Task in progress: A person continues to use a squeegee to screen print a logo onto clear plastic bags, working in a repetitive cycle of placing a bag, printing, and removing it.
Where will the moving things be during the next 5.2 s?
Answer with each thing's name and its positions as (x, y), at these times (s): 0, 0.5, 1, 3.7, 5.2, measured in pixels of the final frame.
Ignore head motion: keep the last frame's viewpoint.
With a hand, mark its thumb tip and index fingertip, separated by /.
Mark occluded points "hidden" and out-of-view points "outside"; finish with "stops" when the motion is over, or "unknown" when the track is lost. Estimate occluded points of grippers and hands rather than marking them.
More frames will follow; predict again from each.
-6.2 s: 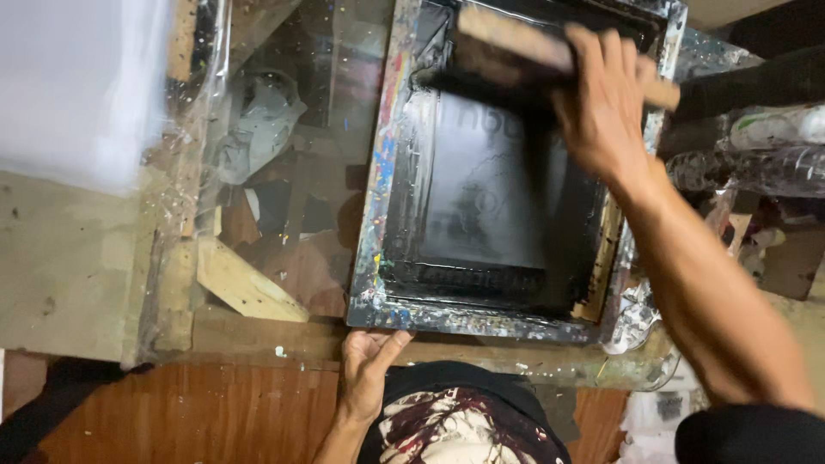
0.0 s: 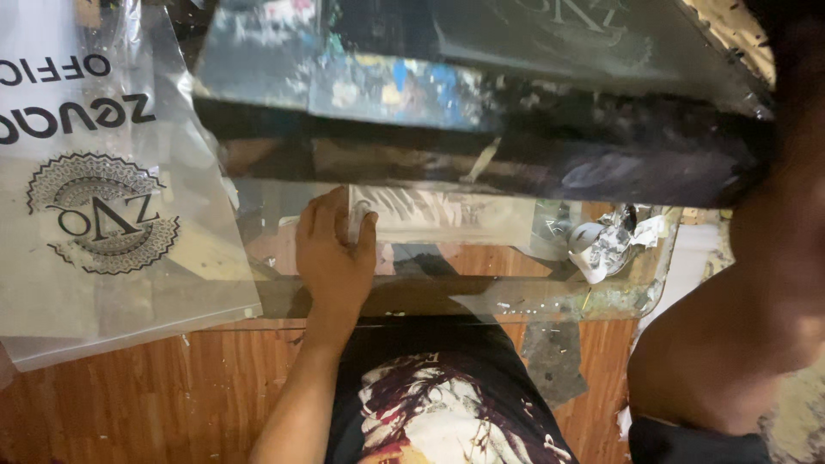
wooden squeegee: hidden (558, 195) (478, 207) hidden (607, 156)
paint-stained screen printing frame: hidden (479, 108) (471, 110) hidden (495, 49)
clear plastic bag with logo: (445, 213) hidden hidden (391, 160) outside
left hand: (370, 222)/(348, 204) (412, 336)/(365, 329) (391, 291)/(377, 277) (397, 225)/(388, 215) (306, 337)/(275, 291)

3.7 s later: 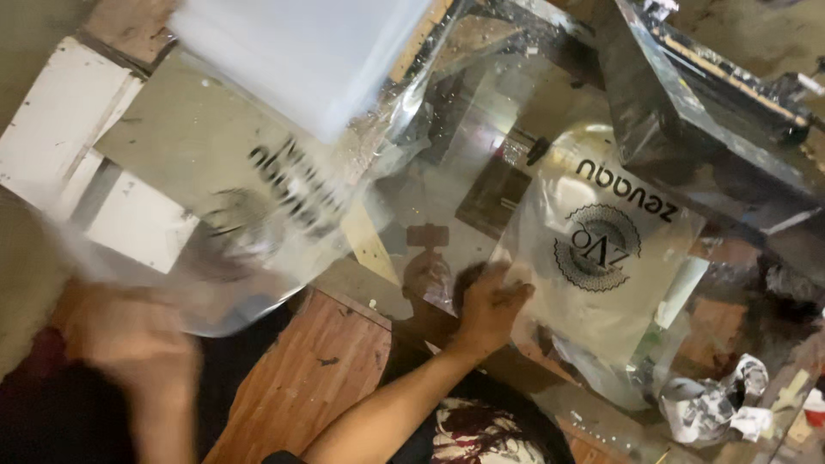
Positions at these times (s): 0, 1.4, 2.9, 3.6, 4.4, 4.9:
wooden squeegee: hidden (766, 309) (631, 314) (655, 241) (697, 321) (815, 248)
paint-stained screen printing frame: hidden (692, 199) (628, 224) (625, 219) (666, 211) (708, 187)
clear plastic bag with logo: (599, 238) (338, 225) (338, 225) hidden hidden hidden
left hand: (533, 293)/(526, 282) (448, 338)/(434, 295) (498, 345)/(473, 346) (497, 341)/(475, 345) (545, 359)/(526, 344) (474, 312)/(452, 273)

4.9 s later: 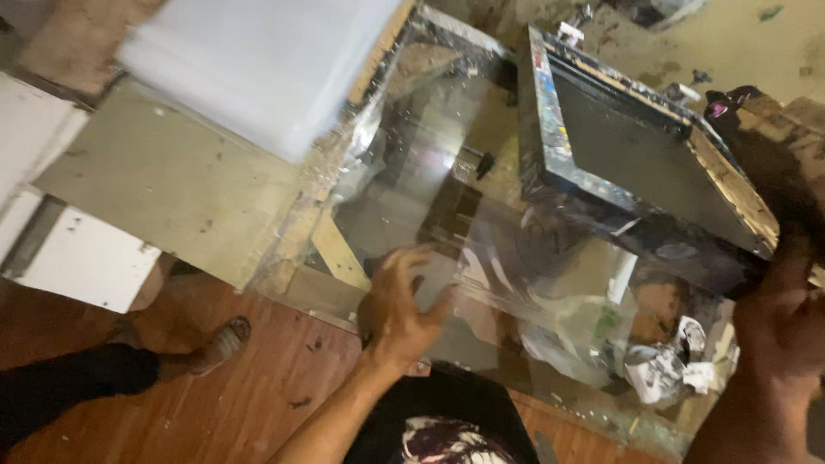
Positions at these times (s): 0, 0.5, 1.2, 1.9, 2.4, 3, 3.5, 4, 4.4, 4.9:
wooden squeegee: (721, 203) (809, 115) outside outside outside (796, 93) (795, 98) (795, 103) (805, 130) outside
paint-stained screen printing frame: (636, 165) (664, 143) (786, 211) (762, 189) (731, 173) (678, 142) (678, 142) (678, 143) (685, 156) (715, 164)
left hand: (456, 300)/(432, 266) (410, 322)/(384, 303) (428, 324)/(396, 305) (426, 323)/(405, 315) (424, 325)/(404, 311) (422, 328)/(412, 320) (423, 326)/(410, 313) (425, 333)/(409, 333) (429, 335)/(403, 321) (436, 334)/(414, 320)

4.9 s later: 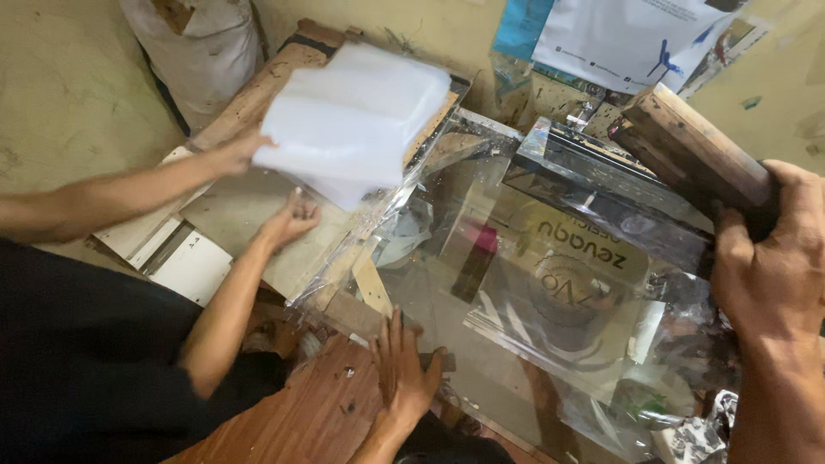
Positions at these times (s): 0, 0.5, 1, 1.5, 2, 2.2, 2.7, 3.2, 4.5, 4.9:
wooden squeegee: (722, 165) (717, 163) (711, 162) (752, 188) (747, 187) (732, 192) (733, 195) (740, 195) (735, 163) (725, 175)
paint-stained screen printing frame: (638, 191) (640, 188) (628, 186) (687, 215) (688, 211) (669, 213) (671, 214) (676, 213) (656, 194) (650, 200)
left hand: (442, 357)/(424, 343) (449, 369)/(426, 345) (454, 368)/(433, 351) (451, 375)/(428, 348) (470, 371)/(449, 344) (468, 373)/(451, 353) (464, 365)/(449, 345) (466, 374)/(446, 349) (463, 374)/(444, 348) (473, 371)/(454, 360)

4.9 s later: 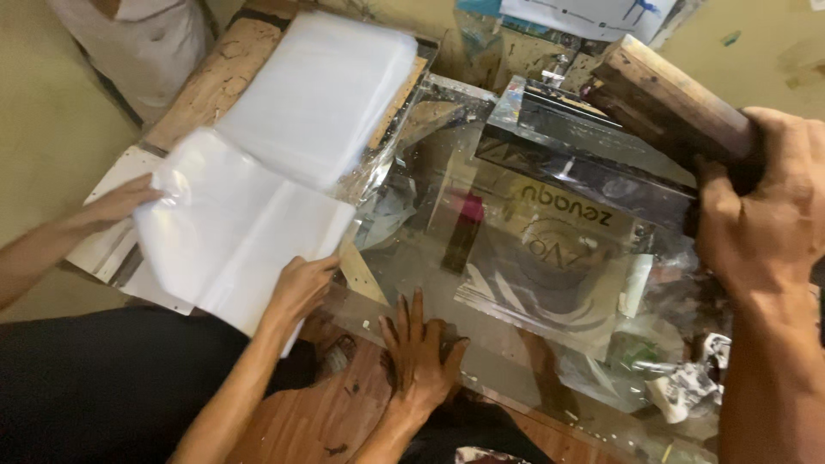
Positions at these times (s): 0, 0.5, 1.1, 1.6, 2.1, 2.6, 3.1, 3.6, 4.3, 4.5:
wooden squeegee: (709, 122) (728, 125) (748, 122) (746, 130) (760, 121) (765, 137) (754, 139) (755, 129) (735, 120) (721, 122)
paint-stained screen printing frame: (632, 157) (658, 164) (683, 171) (680, 171) (678, 163) (668, 165) (669, 169) (670, 165) (667, 151) (660, 151)
left hand: (465, 348)/(445, 340) (473, 415)/(460, 416) (553, 360)/(530, 323) (547, 351)/(531, 340) (517, 343)/(558, 378) (614, 379)/(611, 375) (586, 354)/(600, 366) (383, 257)/(402, 255) (481, 209)/(469, 200) (489, 207)/(481, 201)
right hand: (717, 178)/(740, 132) (713, 168)/(750, 120) (720, 159)/(756, 113) (721, 163)/(757, 113) (718, 156)/(768, 118) (717, 158)/(757, 143) (717, 153)/(755, 147) (719, 157)/(765, 120) (714, 152)/(755, 106) (711, 157)/(750, 110)

